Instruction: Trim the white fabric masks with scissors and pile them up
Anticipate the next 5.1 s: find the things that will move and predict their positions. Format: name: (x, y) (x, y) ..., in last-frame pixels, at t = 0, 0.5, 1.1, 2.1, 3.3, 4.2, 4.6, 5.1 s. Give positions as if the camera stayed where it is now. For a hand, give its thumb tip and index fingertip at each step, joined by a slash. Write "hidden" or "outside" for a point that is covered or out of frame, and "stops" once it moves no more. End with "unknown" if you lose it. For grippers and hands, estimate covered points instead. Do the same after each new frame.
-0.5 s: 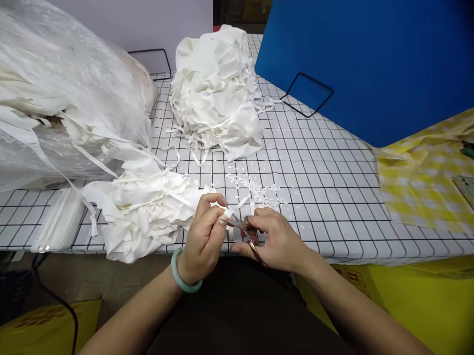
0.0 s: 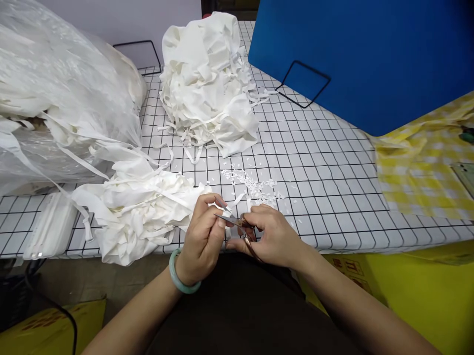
metal scissors: (239, 224) (247, 224) (291, 209) outside (235, 149) (270, 178) (283, 206) (269, 214)
white fabric mask: (221, 214) (227, 210) (226, 213) (202, 9) hidden hidden hidden hidden
left hand: (222, 218)/(233, 228) (234, 218)/(243, 228) (222, 227)/(232, 241) (195, 71)/(193, 19) (180, 190)/(171, 172) (210, 252)/(220, 255) (228, 289)/(226, 302) (225, 277)/(228, 280)
right hand: (223, 244)/(249, 240) (232, 238)/(261, 241) (266, 221)/(265, 207) (237, 41)/(255, 31) (203, 173)/(214, 168) (239, 192)/(246, 189) (257, 219)/(258, 214) (246, 228)/(248, 221)

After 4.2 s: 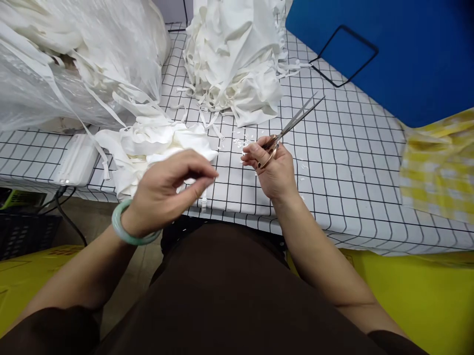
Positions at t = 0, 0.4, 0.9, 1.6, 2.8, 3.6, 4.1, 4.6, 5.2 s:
metal scissors: (282, 134) (289, 162) (273, 170) (305, 148) (256, 128) (244, 153) (243, 159) (238, 171) (241, 177)
left hand: (213, 181)/(221, 181) (221, 239)/(217, 249) (219, 237)/(222, 239) (255, 165)/(256, 150) (204, 142)/(201, 141) (220, 169)/(214, 171) (222, 166)/(218, 184) (221, 143)/(231, 164) (228, 160)/(232, 177)
right hand: (248, 145)/(255, 148) (261, 171)/(262, 172) (249, 179)/(251, 179) (281, 149)/(278, 156) (223, 145)/(232, 144) (224, 155)/(231, 154) (227, 162)/(229, 162) (221, 169)/(227, 173) (225, 189)/(247, 191)

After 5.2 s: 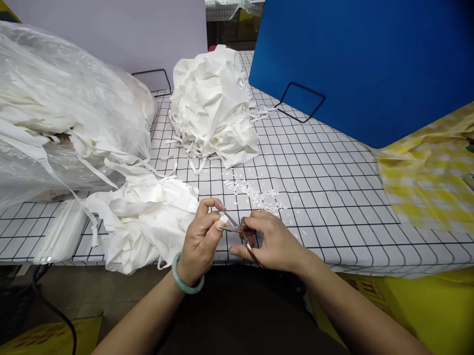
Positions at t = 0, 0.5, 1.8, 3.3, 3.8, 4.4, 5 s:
metal scissors: (239, 230) (240, 229) (264, 227) (301, 195) (245, 206) (220, 207) (223, 210)
white fabric mask: (194, 219) (194, 218) (212, 214) (204, 213) (194, 226) (184, 226) (196, 216)
left hand: (223, 220)/(230, 237) (225, 221)/(234, 235) (260, 213)/(262, 228) (222, 177)/(224, 191) (199, 261)/(182, 261) (205, 265)/(204, 259) (203, 226)/(215, 234)
right hand: (225, 248)/(248, 244) (226, 246)/(254, 245) (250, 240)/(276, 248) (284, 197)/(271, 203) (216, 217)/(228, 213) (188, 225)/(196, 219) (194, 235)/(208, 225)

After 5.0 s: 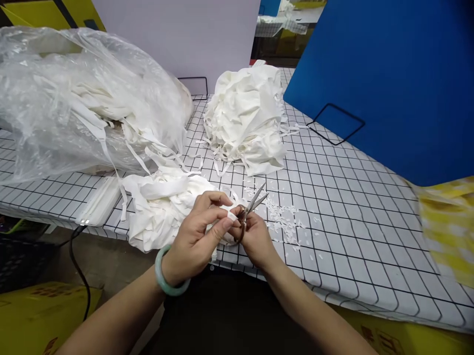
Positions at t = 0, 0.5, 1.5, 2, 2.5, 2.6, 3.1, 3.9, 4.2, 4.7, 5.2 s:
metal scissors: (247, 211) (248, 230) (252, 231) (284, 238) (235, 223) (227, 230) (272, 185) (221, 180) (219, 196) (242, 187) (243, 200)
white fabric mask: (224, 209) (222, 209) (223, 210) (218, 210) (204, 216) (201, 228) (225, 193) (243, 105) stops
left hand: (233, 219)/(242, 229) (235, 215)/(237, 232) (241, 222)/(247, 233) (279, 226)/(280, 239) (162, 214)/(175, 222) (156, 221)/(172, 226) (229, 201)/(224, 157) (198, 195)/(197, 190) (196, 195)/(205, 190) (200, 218)/(202, 223) (215, 210)/(224, 220)
right hand: (218, 227)/(229, 222) (233, 249)/(250, 243) (236, 246)/(263, 252) (268, 242)/(287, 261) (228, 233)/(233, 224) (224, 231)/(227, 233) (234, 189)/(242, 192) (208, 197)/(221, 188) (209, 199)/(218, 192) (230, 193)/(237, 185) (225, 198)/(234, 195)

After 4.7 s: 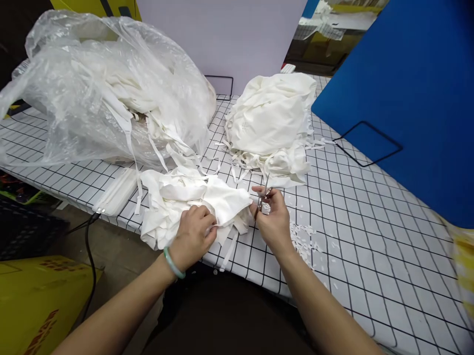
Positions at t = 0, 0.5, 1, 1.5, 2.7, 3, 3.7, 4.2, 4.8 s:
metal scissors: (263, 199) (266, 215) (266, 214) (263, 236) (267, 241) (281, 246) (307, 225) (249, 221) (261, 255)
white fabric mask: (224, 203) (231, 200) (237, 203) (238, 204) (242, 202) (248, 204) (261, 209) (222, 212) (232, 213)
left hand: (214, 224)/(215, 229) (238, 222)/(245, 233) (246, 216)/(251, 227) (245, 219)/(256, 233) (256, 228)/(266, 243) (276, 234)/(286, 248) (243, 181)/(238, 210) (207, 200)/(205, 207) (239, 234)/(238, 233)
right hand: (249, 203)/(258, 196) (246, 209)/(257, 209) (238, 221)/(252, 218) (248, 254)/(265, 246) (253, 254)/(278, 263) (270, 257)/(293, 271) (274, 231)/(289, 223) (234, 225)/(239, 218) (243, 252)/(252, 255)

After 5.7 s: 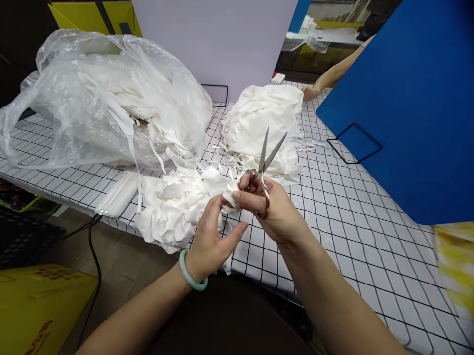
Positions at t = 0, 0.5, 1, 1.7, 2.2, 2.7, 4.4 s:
metal scissors: (261, 173) (260, 188) (248, 189) (238, 203) (258, 240) (258, 240) (272, 210)
white fabric mask: (222, 189) (218, 190) (215, 196) (218, 205) (233, 201) (236, 200) (219, 213)
left hand: (243, 222)/(238, 200) (224, 204)/(229, 205) (214, 211)/(219, 216) (215, 206)/(228, 220) (245, 228)/(250, 243) (245, 232)/(255, 243) (212, 226)/(203, 206)
right hand: (231, 193)/(244, 186) (231, 206)/(236, 198) (226, 201)/(230, 197) (213, 221)/(220, 216) (244, 256)/(268, 261) (244, 257)/(275, 266) (227, 223)/(242, 222)

